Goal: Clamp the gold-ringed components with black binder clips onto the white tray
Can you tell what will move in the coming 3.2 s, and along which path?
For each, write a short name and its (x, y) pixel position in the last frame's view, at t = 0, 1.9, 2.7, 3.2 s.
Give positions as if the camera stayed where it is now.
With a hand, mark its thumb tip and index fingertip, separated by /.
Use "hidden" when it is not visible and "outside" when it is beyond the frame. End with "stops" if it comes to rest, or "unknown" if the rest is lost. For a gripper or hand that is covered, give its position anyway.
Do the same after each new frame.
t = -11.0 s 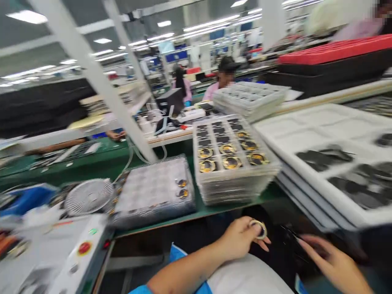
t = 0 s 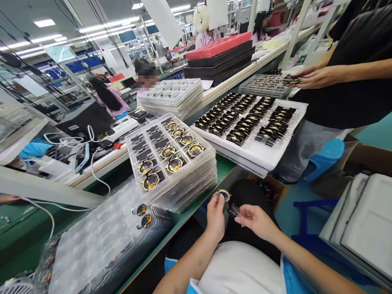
gold-ringed component: (223, 196) (280, 129) (187, 118) (162, 146)
left hand: (222, 195)/(227, 196) (260, 146)/(258, 141) (141, 153)/(143, 152) (207, 233)/(217, 226)
right hand: (235, 215)/(240, 217) (273, 130)/(274, 126) (185, 118)/(183, 118) (263, 138)/(267, 137)

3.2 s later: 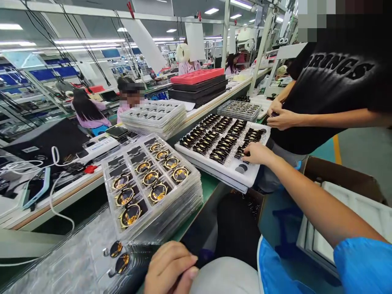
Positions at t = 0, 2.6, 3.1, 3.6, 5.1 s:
gold-ringed component: hidden hidden hidden (215, 231) (254, 175)
black binder clip: hidden hidden hidden (221, 239) (262, 182)

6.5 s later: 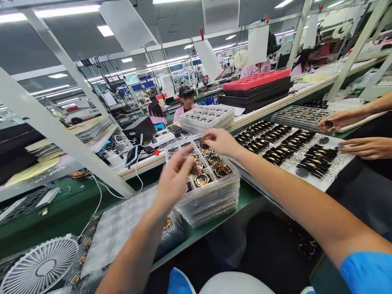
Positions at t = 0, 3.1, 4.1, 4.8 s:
gold-ringed component: (205, 144) (190, 149) stops
gold-ringed component: hidden hidden (245, 244) (223, 220)
gold-ringed component: hidden hidden (232, 233) (217, 217)
black binder clip: hidden hidden (247, 259) (226, 234)

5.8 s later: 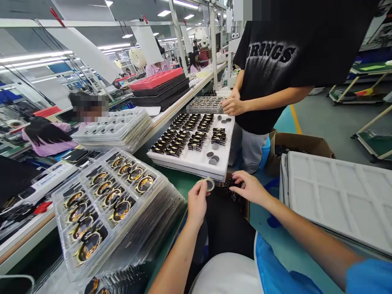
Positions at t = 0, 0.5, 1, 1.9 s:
gold-ringed component: (208, 185) (224, 147) (226, 141) (122, 149)
dark round disc: (209, 185) (211, 154) (214, 156) (198, 151)
left hand: (206, 181)/(211, 183) (214, 152)/(210, 149) (211, 153)/(210, 150) (76, 181)/(82, 175)
right hand: (231, 187)/(232, 178) (219, 151)/(223, 148) (216, 144)/(228, 140) (119, 149)/(117, 151)

